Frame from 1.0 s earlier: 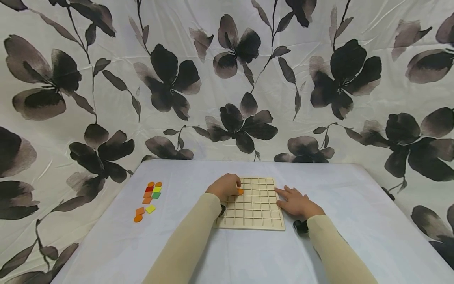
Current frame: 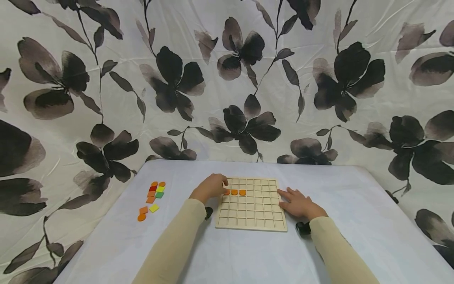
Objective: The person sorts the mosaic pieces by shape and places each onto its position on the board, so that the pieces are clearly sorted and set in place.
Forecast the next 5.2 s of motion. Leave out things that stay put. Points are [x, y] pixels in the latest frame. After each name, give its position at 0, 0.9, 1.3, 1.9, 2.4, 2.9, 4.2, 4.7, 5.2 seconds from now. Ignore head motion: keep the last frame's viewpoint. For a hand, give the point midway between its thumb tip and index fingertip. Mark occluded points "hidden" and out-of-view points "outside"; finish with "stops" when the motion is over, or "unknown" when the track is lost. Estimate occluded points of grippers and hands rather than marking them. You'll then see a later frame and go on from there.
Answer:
left hand: [221, 188] [202, 193] [193, 195] [182, 200] [171, 204] [158, 208] [139, 214] stops

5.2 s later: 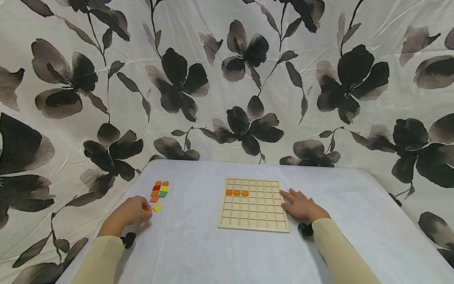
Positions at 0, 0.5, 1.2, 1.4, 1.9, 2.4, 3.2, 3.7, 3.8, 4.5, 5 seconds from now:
orange round mosaic piece: [148, 211] [159, 208] [182, 200] [189, 197] [202, 193] [217, 190] [235, 190] [243, 191] [245, 191] [253, 192] [254, 193]
left hand: [144, 213] [154, 208] [178, 201] [184, 198] [197, 192] [212, 191] [230, 191] [238, 190] [239, 191] [246, 192] [247, 193]

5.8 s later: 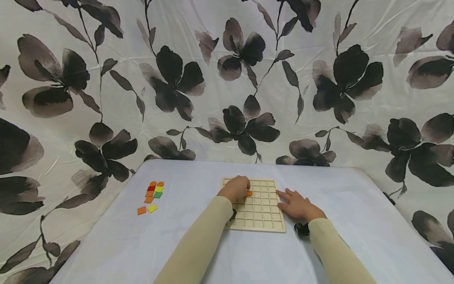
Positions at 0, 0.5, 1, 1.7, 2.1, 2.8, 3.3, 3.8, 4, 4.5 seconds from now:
left hand: [242, 191] [239, 190] [221, 184] [193, 181] [181, 180] [163, 180] stops

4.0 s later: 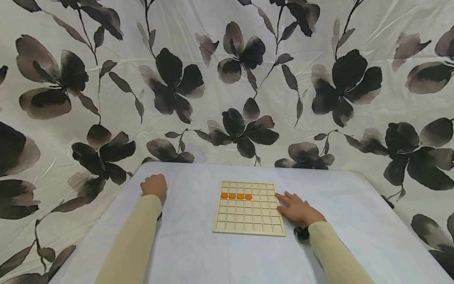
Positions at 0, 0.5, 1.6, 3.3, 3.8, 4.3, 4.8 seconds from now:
orange round mosaic piece: hidden hidden hidden [213, 177] [218, 179] [226, 182] [235, 183]
left hand: [157, 183] [158, 182] [180, 175] [213, 184] [219, 182] [226, 185] [234, 186]

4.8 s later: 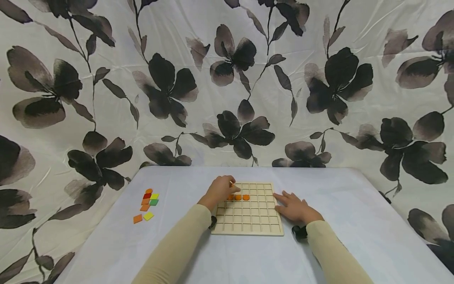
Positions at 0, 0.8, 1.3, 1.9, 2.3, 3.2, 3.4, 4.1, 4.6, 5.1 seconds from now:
orange round mosaic piece: [231, 184] [242, 187] [246, 187] [251, 188] [252, 191] [255, 197] stops
left hand: [231, 187] [240, 189] [245, 191] [248, 192] [249, 196] [247, 197] [246, 197] [241, 194] [233, 191] [220, 190]

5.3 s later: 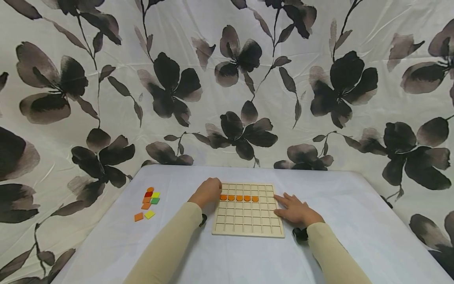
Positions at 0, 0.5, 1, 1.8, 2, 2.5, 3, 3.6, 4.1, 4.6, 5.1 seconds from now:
left hand: [215, 190] [200, 190] [186, 187] [166, 185] [163, 182] [154, 182] [151, 182] [149, 183] [152, 182] [160, 181] [171, 179]

